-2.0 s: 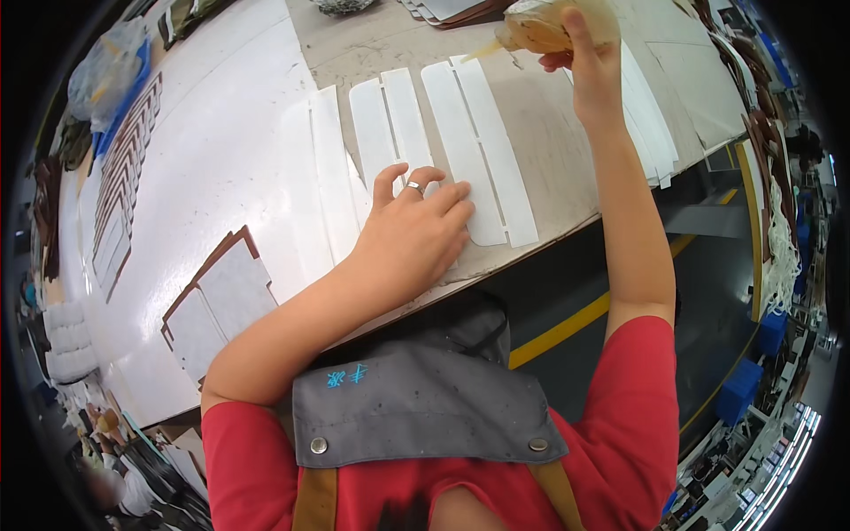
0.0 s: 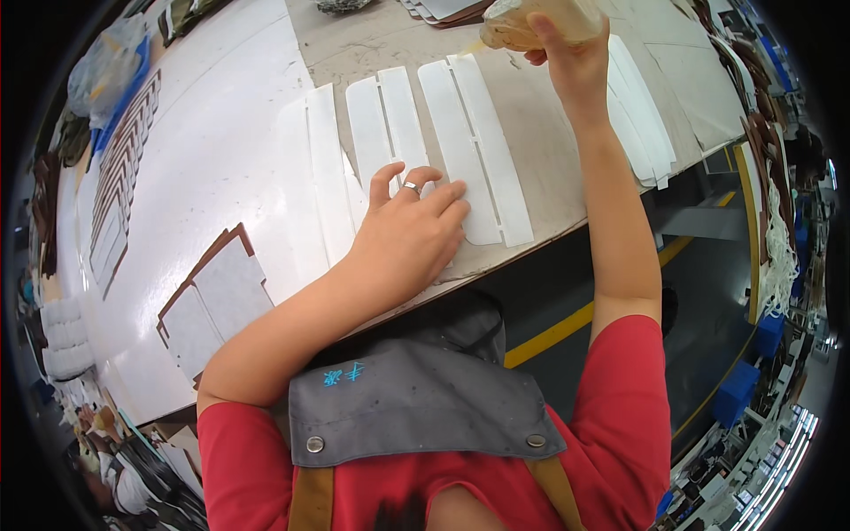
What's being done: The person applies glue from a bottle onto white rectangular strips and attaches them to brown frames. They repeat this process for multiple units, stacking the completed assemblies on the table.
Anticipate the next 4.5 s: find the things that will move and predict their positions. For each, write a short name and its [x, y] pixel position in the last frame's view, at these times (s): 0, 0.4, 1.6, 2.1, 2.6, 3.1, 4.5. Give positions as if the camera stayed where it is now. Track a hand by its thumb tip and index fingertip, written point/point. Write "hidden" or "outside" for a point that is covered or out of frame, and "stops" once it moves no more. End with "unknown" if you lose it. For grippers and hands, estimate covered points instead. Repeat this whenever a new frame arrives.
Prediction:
amber glue bottle: [534, 24] [549, 27] [615, 140] [598, 147] [575, 157] stops
white slotted strip: [316, 179] [316, 179] [316, 179] [343, 172] [243, 186] [193, 269] [229, 302]
right hand: [540, 12]/[556, 1] [558, 15]/[572, 7] [619, 113]/[615, 118] [498, 124]/[510, 87] [322, 161]/[351, 126] [244, 201]/[236, 202] [296, 283]/[276, 258]

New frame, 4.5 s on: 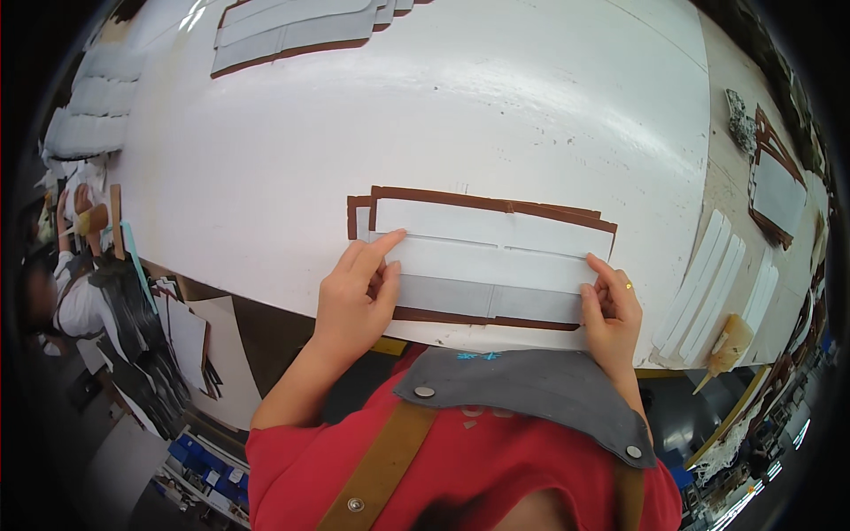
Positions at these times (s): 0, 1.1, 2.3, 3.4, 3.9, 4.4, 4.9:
white slotted strip: [494, 246] [503, 249] [505, 251] [299, 42] [290, 18] [291, 18] [278, 21]
brown-framed gray panel: [494, 263] [494, 263] [494, 263] [300, 62] [289, 33] [290, 32] [277, 36]
left hand: [392, 267]/[403, 232] [404, 257]/[415, 231] [467, 262]/[487, 246] [211, 57]/[199, 46] [220, 38]/[207, 31] [227, 35]/[212, 27] [235, 53]/[228, 41]
right hand: [583, 291]/[588, 259] [572, 259]/[579, 235] [532, 216]/[534, 210] [417, 20]/[421, 19] outside outside [646, 92]/[643, 87]

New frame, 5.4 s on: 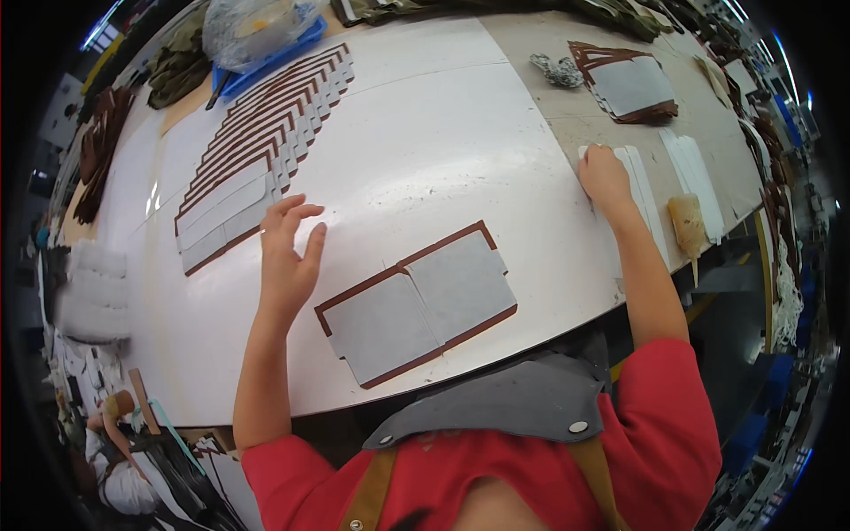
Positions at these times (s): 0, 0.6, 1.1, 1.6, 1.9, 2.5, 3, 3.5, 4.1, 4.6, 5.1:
white slotted strip: [594, 179] [483, 163] [396, 253] [413, 299] [412, 294] [409, 295] [414, 294] [405, 297] [425, 298] [424, 294] [420, 293]
left hand: [321, 227]/[318, 213] [437, 296]/[441, 267] [351, 308]/[342, 294] [363, 360]/[347, 345] [362, 355]/[349, 331] [361, 353]/[351, 328] [358, 354]/[346, 330] [385, 329]/[379, 310] [409, 323]/[409, 313] stops
right hand: [585, 160]/[590, 159] [572, 137]/[559, 130] [501, 216]/[502, 192] [501, 275]/[489, 253] [498, 272]/[484, 253] [502, 273]/[486, 254] [496, 275]/[481, 249] [448, 260]/[443, 248] [404, 261]/[398, 260] [402, 264]/[406, 264] [400, 258]/[396, 252]

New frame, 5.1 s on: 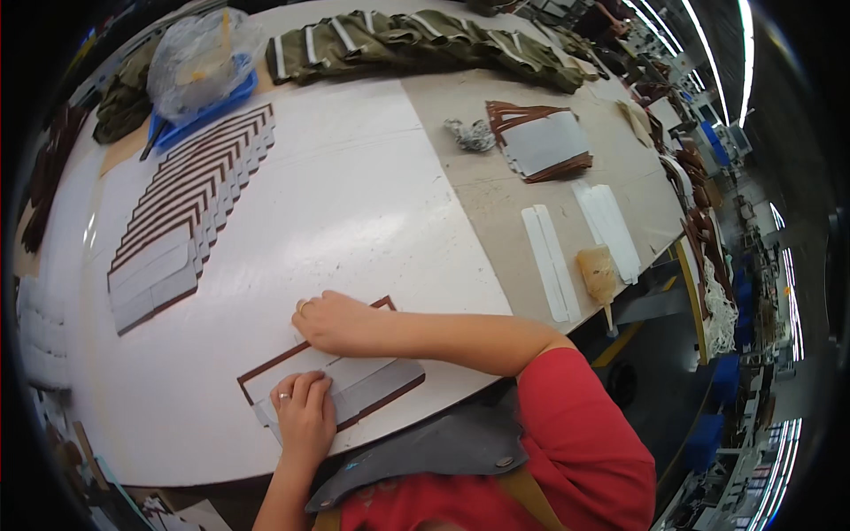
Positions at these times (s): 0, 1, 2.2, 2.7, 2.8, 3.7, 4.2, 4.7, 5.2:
white slotted strip: [332, 365] [343, 365] [334, 363] [318, 366] [306, 357] [236, 322] [237, 316] [194, 308] [152, 279]
brown-framed gray panel: [339, 374] [339, 374] [337, 378] [322, 378] [311, 369] [240, 333] [241, 328] [196, 324] [153, 292]
left hand: [324, 395]/[327, 384] [331, 397]/[333, 383] [291, 411]/[284, 387] [245, 396]/[219, 366] [233, 390]/[222, 367] [177, 355]/[167, 335] [185, 362]/[185, 352] [133, 344]/[137, 338] [106, 306]/[106, 299]
right hand: [313, 330]/[310, 324] [331, 336]/[327, 331] [393, 314]/[383, 303] [350, 327]/[351, 322] [340, 322]/[341, 315] [284, 268]/[288, 274] [288, 265]/[292, 269] [252, 268]/[260, 276] [191, 237]/[199, 244]

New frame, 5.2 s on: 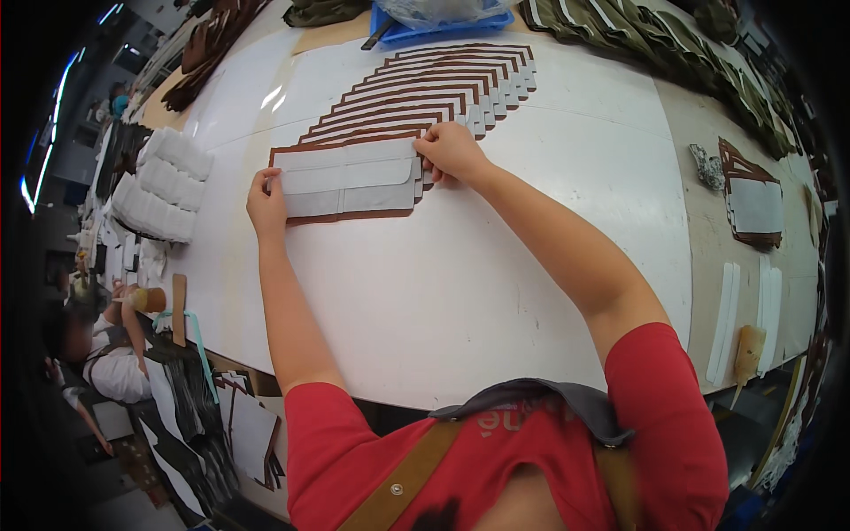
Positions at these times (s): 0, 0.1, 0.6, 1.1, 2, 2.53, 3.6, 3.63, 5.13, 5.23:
stack of brown-framed gray panels: [753, 200] [753, 200] [753, 200] [753, 200] [753, 200] [753, 200] [753, 200] [753, 200] [764, 190] [764, 187]
left hand: [275, 177]/[278, 171] [277, 182]/[280, 176] [280, 184]/[283, 176] [281, 181]/[285, 172] [282, 150]/[280, 141] [440, 176]/[453, 164] [680, 315]/[690, 310] [681, 318]/[691, 313] [658, 319]/[665, 318] [657, 320]/[664, 318]
right hand: [418, 143]/[424, 153] [419, 147]/[427, 156] [416, 149]/[431, 150] [481, 130]/[486, 136] [715, 294]/[718, 290] [714, 286]/[713, 288] [796, 312]/[798, 304] [800, 313]/[802, 306] [768, 205]/[761, 195] [770, 201]/[762, 192]

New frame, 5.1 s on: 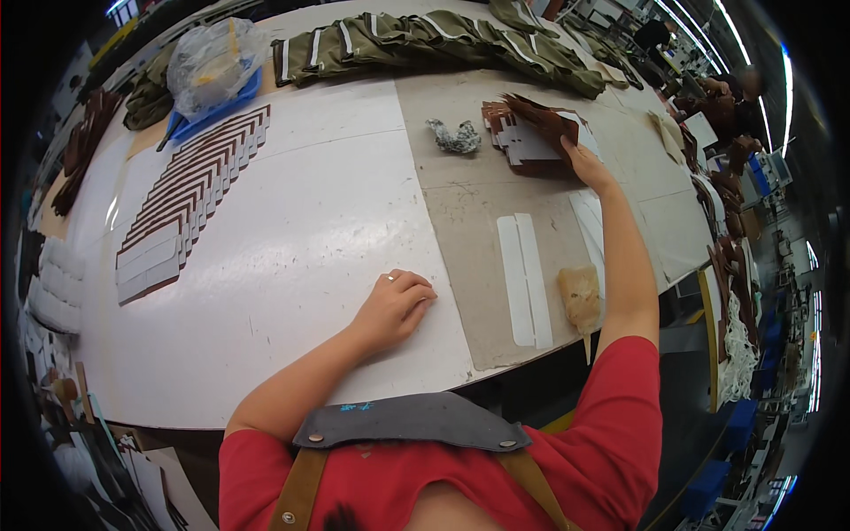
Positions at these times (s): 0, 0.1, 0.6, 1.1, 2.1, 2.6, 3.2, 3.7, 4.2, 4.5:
white slotted strip: [525, 279] [525, 279] [525, 279] [525, 279] [528, 284] [455, 199] [299, 289] [303, 274] [314, 292] [318, 316]
stack of brown-framed gray panels: [547, 125] [544, 122] [592, 104] [358, 359] [335, 374] stops
left hand: [424, 304]/[431, 300] [423, 305]/[430, 301] [424, 294]/[433, 287] [279, 330]/[282, 309] [400, 407]/[398, 381] [364, 397]/[370, 371] [248, 344]/[247, 332] [266, 337]/[264, 322] [276, 341]/[276, 329] [276, 357]/[273, 342]
right hand: [562, 138]/[557, 135] [561, 132]/[555, 130] [618, 109]/[613, 115] [421, 339]/[417, 320] [511, 227]/[515, 225] [511, 211]/[502, 208] [366, 335]/[375, 332] [364, 327]/[370, 322] [415, 258]/[411, 241] [413, 260]/[420, 242]

